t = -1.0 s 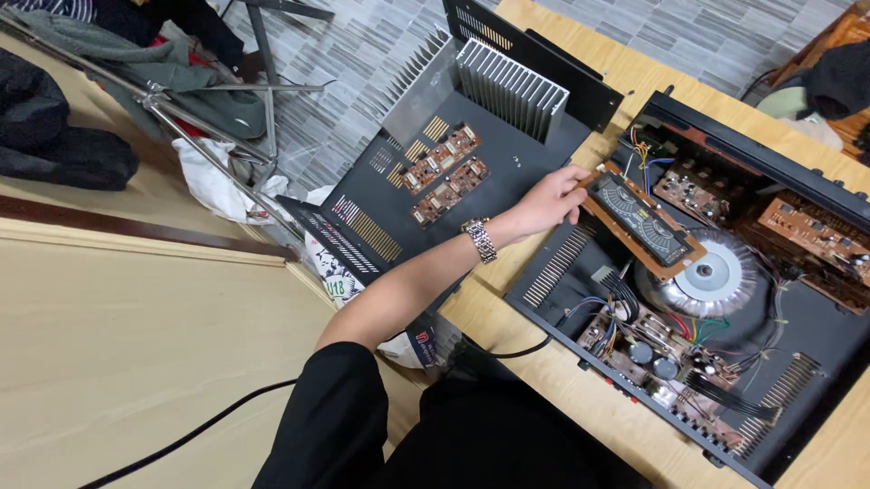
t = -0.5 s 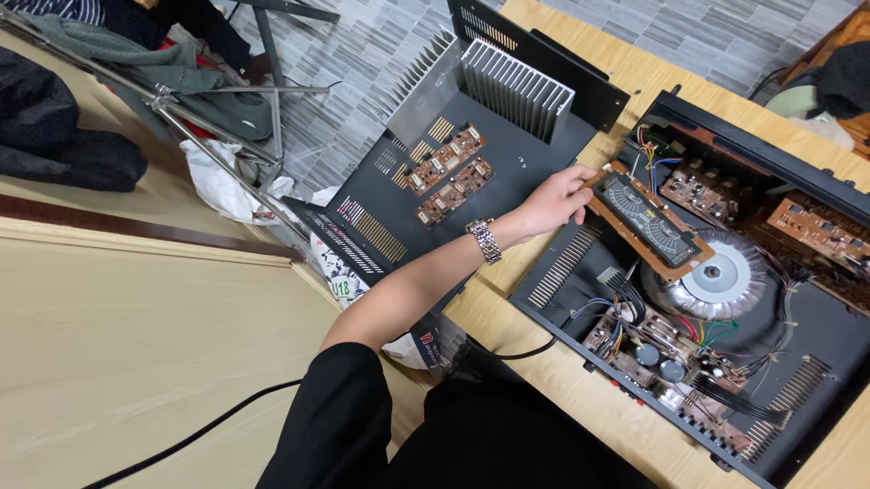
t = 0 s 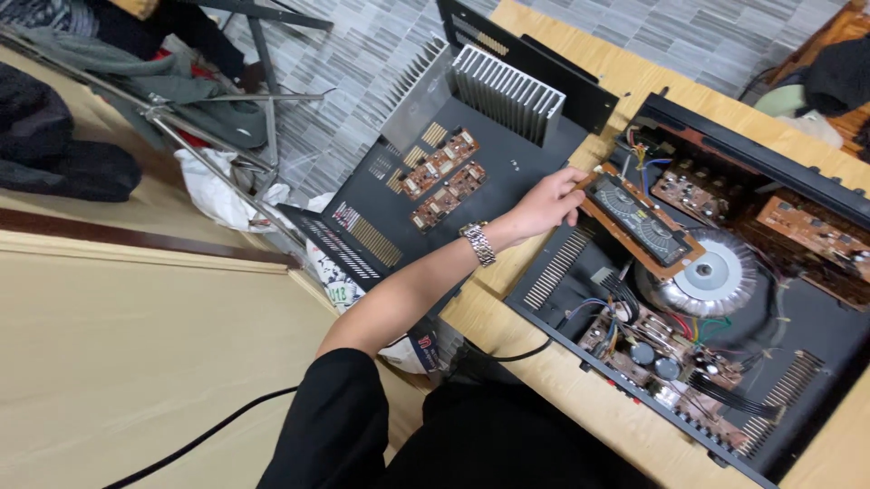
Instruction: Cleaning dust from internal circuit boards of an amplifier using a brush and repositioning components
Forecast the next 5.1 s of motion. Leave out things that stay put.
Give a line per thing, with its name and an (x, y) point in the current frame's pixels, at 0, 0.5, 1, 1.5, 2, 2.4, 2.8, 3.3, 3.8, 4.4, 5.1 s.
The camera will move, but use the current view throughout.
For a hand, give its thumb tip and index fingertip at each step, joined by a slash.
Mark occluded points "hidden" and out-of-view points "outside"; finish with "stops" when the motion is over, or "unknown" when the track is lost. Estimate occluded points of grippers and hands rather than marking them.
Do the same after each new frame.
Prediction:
white-handled cleaning brush: hidden (738, 311) (737, 300) (641, 245) (623, 235) (625, 241) (622, 241) (621, 257) (637, 255) (651, 259) (674, 315)

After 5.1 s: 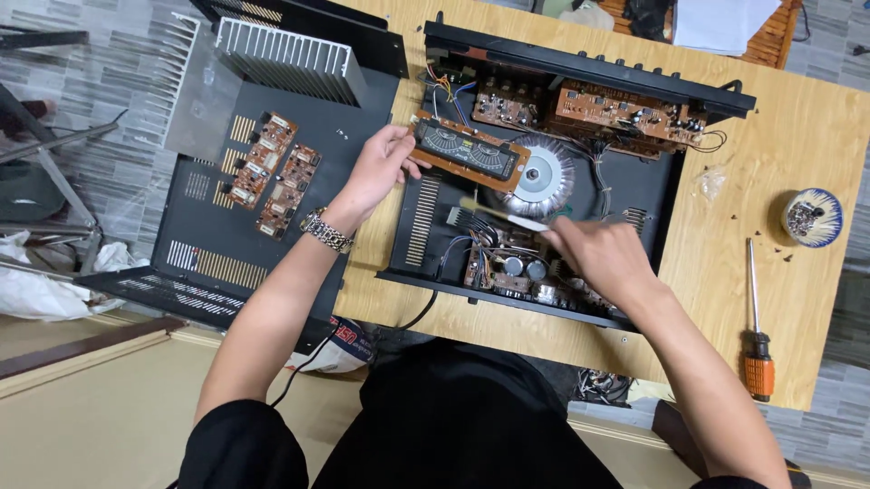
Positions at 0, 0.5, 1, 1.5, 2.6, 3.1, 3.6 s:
white-handled cleaning brush: (523, 221) (551, 227) (668, 191) (693, 261) stops
orange and black screwdriver: (754, 323) (754, 323) (754, 323) (754, 323) (756, 319) (783, 330) (783, 376)
left hand: (410, 136)/(416, 135) (410, 135)/(416, 133) (413, 135)/(417, 129) (415, 127)/(416, 134) (413, 138)/(420, 129) (419, 152)/(418, 134) (341, 139)/(338, 129)
right hand: (555, 229)/(568, 235) (586, 233)/(594, 238) (694, 230)/(690, 243) (704, 286)/(719, 297) (744, 343)/(770, 348) (763, 344)/(784, 341) (815, 368)/(822, 348)

